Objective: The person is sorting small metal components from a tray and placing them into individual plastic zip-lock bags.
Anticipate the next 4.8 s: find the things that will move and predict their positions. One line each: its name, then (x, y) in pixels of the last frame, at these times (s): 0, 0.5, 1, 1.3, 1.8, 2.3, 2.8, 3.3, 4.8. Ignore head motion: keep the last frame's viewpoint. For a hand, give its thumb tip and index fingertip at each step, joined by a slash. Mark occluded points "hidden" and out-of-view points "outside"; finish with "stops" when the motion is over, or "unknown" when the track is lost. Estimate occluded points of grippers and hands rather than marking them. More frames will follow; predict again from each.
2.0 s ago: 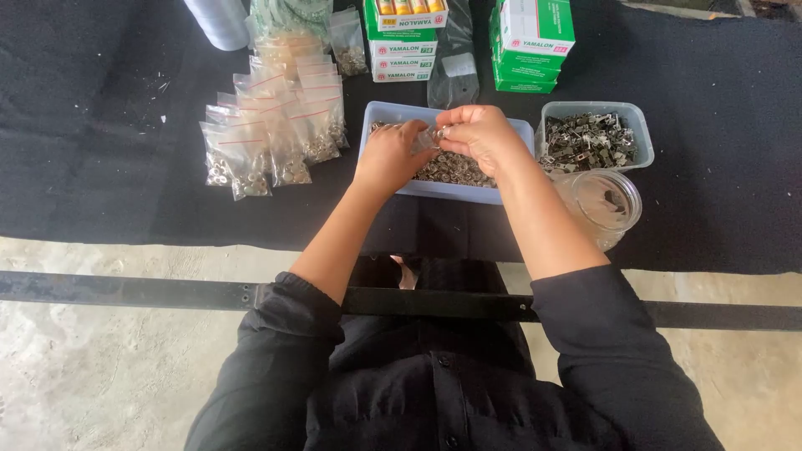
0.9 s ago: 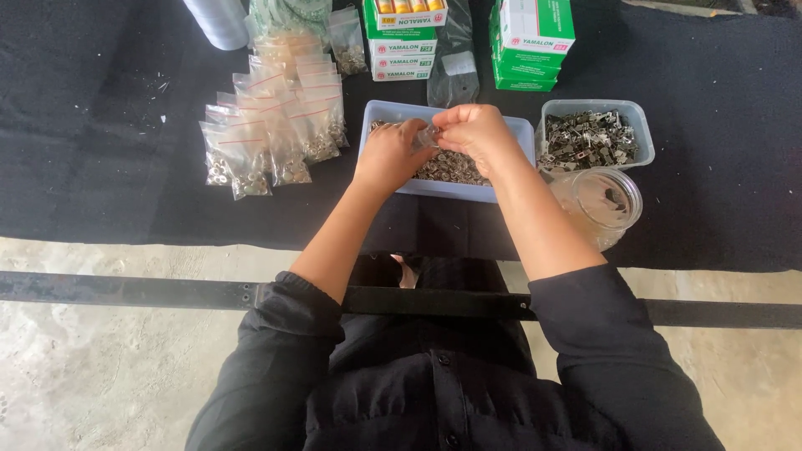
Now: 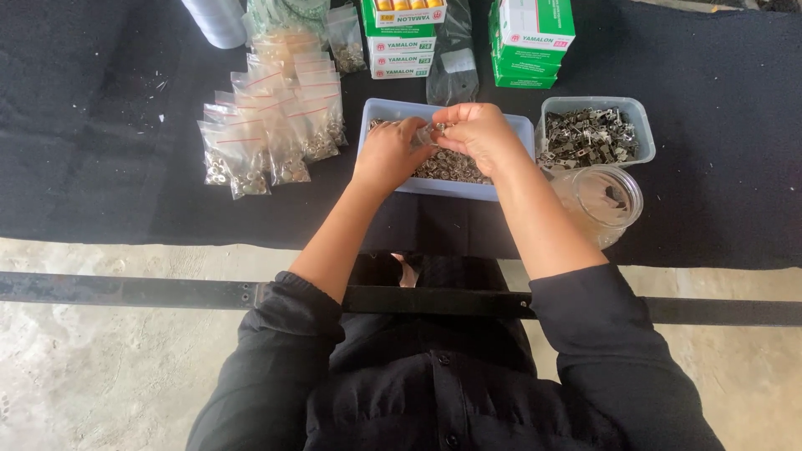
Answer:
small clear zip-lock bag: (422, 134) (422, 134) (423, 134) (423, 135) (424, 135) (417, 133) (398, 115) (425, 134) (433, 143)
left hand: (432, 149)/(422, 128) (433, 148)/(422, 126) (432, 149)/(421, 126) (432, 150)/(423, 126) (432, 148)/(423, 126) (433, 144)/(420, 124) (405, 100)/(399, 88) (437, 146)/(430, 122) (438, 159)/(432, 132)
right hand: (443, 132)/(434, 118) (442, 130)/(433, 116) (444, 130)/(433, 116) (441, 127)/(429, 116) (455, 83)/(435, 87) (453, 125)/(442, 117) (458, 161)/(448, 155) (470, 134)/(468, 123) (452, 138)/(446, 127)

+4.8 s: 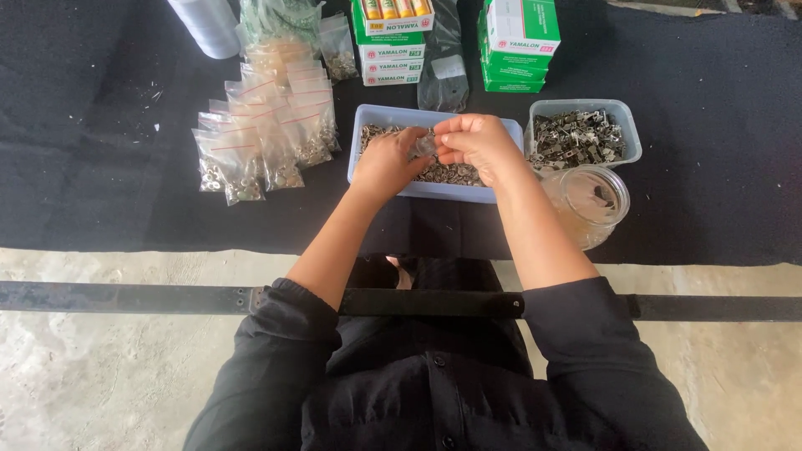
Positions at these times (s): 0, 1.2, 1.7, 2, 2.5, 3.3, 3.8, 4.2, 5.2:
small clear zip-lock bag: (424, 147) (423, 146) (416, 145) (392, 120) (437, 184) (436, 195) (429, 225) (428, 227) (411, 275)
left hand: (429, 162)/(423, 135) (430, 159)/(421, 134) (425, 157)/(419, 131) (397, 112)/(399, 95) (427, 139)/(444, 127) (444, 224)/(449, 210) (434, 226)/(446, 218) (428, 228)/(432, 224) (422, 290)/(433, 259)
right hand: (442, 140)/(436, 130) (443, 138)/(420, 126) (457, 137)/(435, 112) (462, 153)/(447, 130) (440, 154)/(439, 154) (440, 176)/(450, 168) (435, 206)/(436, 199) (446, 216)/(449, 192) (418, 281)/(413, 285)

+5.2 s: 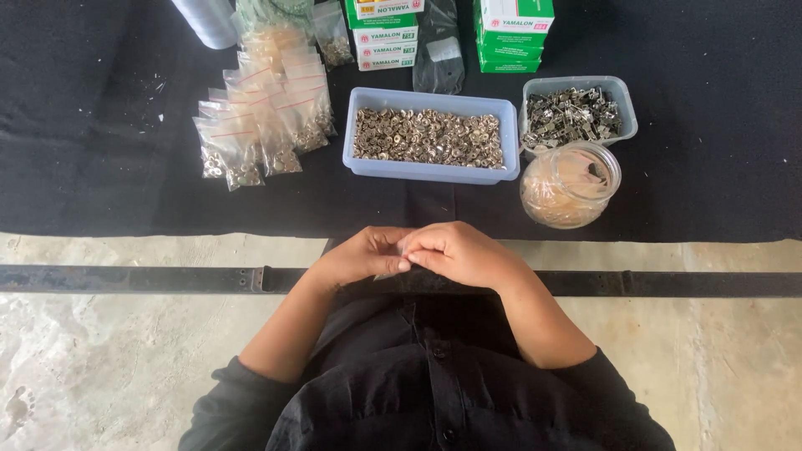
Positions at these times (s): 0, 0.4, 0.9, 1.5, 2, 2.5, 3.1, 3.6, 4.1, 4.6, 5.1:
small clear zip-lock bag: (402, 254) (371, 192) (397, 102) (403, 116) (404, 119) (410, 124) (412, 125) (413, 125) (389, 118) (422, 148) (400, 174)
left hand: (414, 268)/(426, 239) (387, 199)/(390, 174) (413, 115)/(399, 88) (417, 136)/(405, 109) (417, 140)/(406, 110) (421, 145)/(413, 113) (418, 147)/(415, 116) (420, 142)/(416, 114) (380, 100)/(400, 84) (442, 164)/(441, 151) (397, 188)/(409, 192)
right hand: (408, 259)/(403, 262) (452, 145)/(445, 135) (448, 148)/(441, 140) (452, 128)/(449, 115) (459, 125)/(456, 115) (438, 113)/(434, 99) (438, 104)/(432, 96) (444, 71)/(427, 66) (429, 126)/(435, 109) (435, 128)/(436, 126) (415, 160)/(411, 148)

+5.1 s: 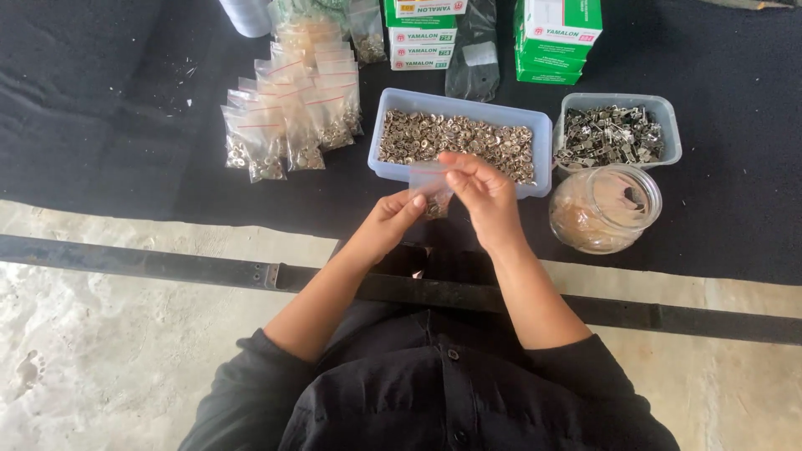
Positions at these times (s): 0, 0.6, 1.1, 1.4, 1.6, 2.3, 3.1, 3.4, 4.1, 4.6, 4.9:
small clear zip-lock bag: (430, 189) (339, 139) (331, 139) stops
small clear zip-lock bag: hidden hidden hidden hidden hidden hidden (494, 201) (469, 203) (465, 223) (465, 243) (455, 260)
left hand: (422, 199)/(433, 203) (339, 143)/(339, 143) (319, 127)/(318, 120) (316, 134)/(298, 98) (318, 136)/(292, 97) (386, 175)/(381, 132) (510, 265)/(516, 219) (445, 205)/(470, 206) (468, 224)/(473, 213) (463, 245)/(460, 240) (464, 263)/(463, 248)
right hand: (445, 174)/(441, 160) (470, 201)/(463, 193) (467, 206)/(460, 198) (479, 206)/(475, 195) (580, 189)/(579, 176) (644, 194)/(640, 207) (575, 194)/(550, 212) (526, 216)/(490, 220) (489, 230)/(491, 213) (481, 246)/(477, 229) (464, 272)/(462, 256)

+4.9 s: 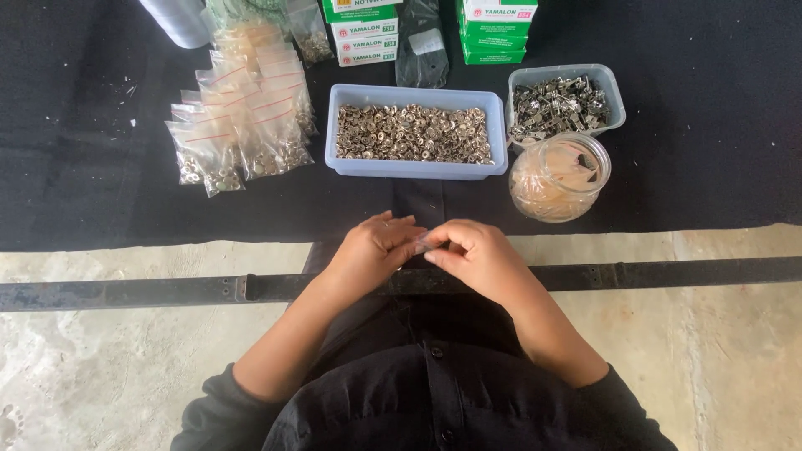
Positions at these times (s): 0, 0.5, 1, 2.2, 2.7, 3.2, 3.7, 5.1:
small clear zip-lock bag: (419, 247) (409, 279) (384, 258) (376, 249) (356, 108) (365, 110) (365, 101) (397, 123)
handful of small metal components: hidden hidden hidden hidden hidden (434, 120) (438, 113) (424, 104)
left hand: (428, 249)/(426, 234) (425, 308)/(440, 269) (392, 257)/(409, 233) (385, 244)/(403, 224) (368, 95)/(363, 82) (385, 110)/(376, 116) (384, 89)/(377, 86) (409, 139)/(401, 105)
right hand: (428, 257)/(425, 243) (407, 295)/(424, 305) (419, 188)/(404, 181) (415, 157)/(402, 140) (421, 149)/(407, 139) (427, 130)/(422, 116) (433, 110)/(433, 99) (416, 104)/(411, 91)

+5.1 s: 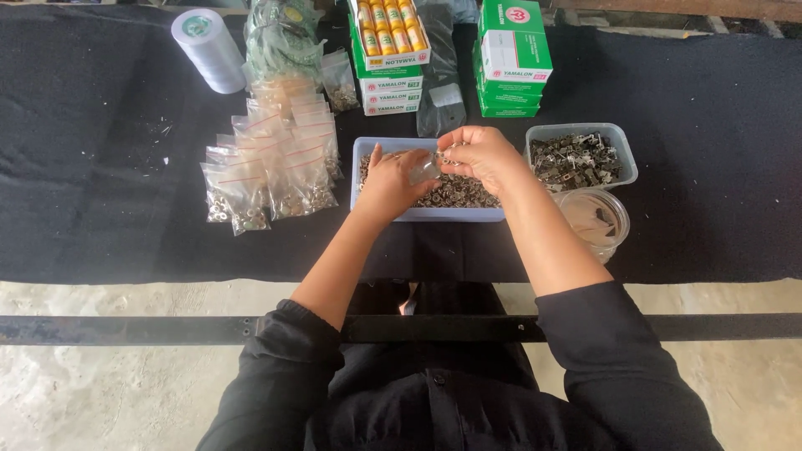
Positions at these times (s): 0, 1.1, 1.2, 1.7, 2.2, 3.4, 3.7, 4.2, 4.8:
handful of small metal components: (451, 154) (444, 157) (441, 156) (441, 157) (444, 155) (435, 154) hidden hidden hidden
right hand: (444, 155)/(439, 142) (443, 159)/(437, 144) (443, 158)/(436, 143) (441, 159)/(436, 143) (447, 163)/(435, 144) (444, 158)/(430, 140) (443, 153)/(426, 135) (447, 202)/(445, 180) (446, 200)/(450, 187)

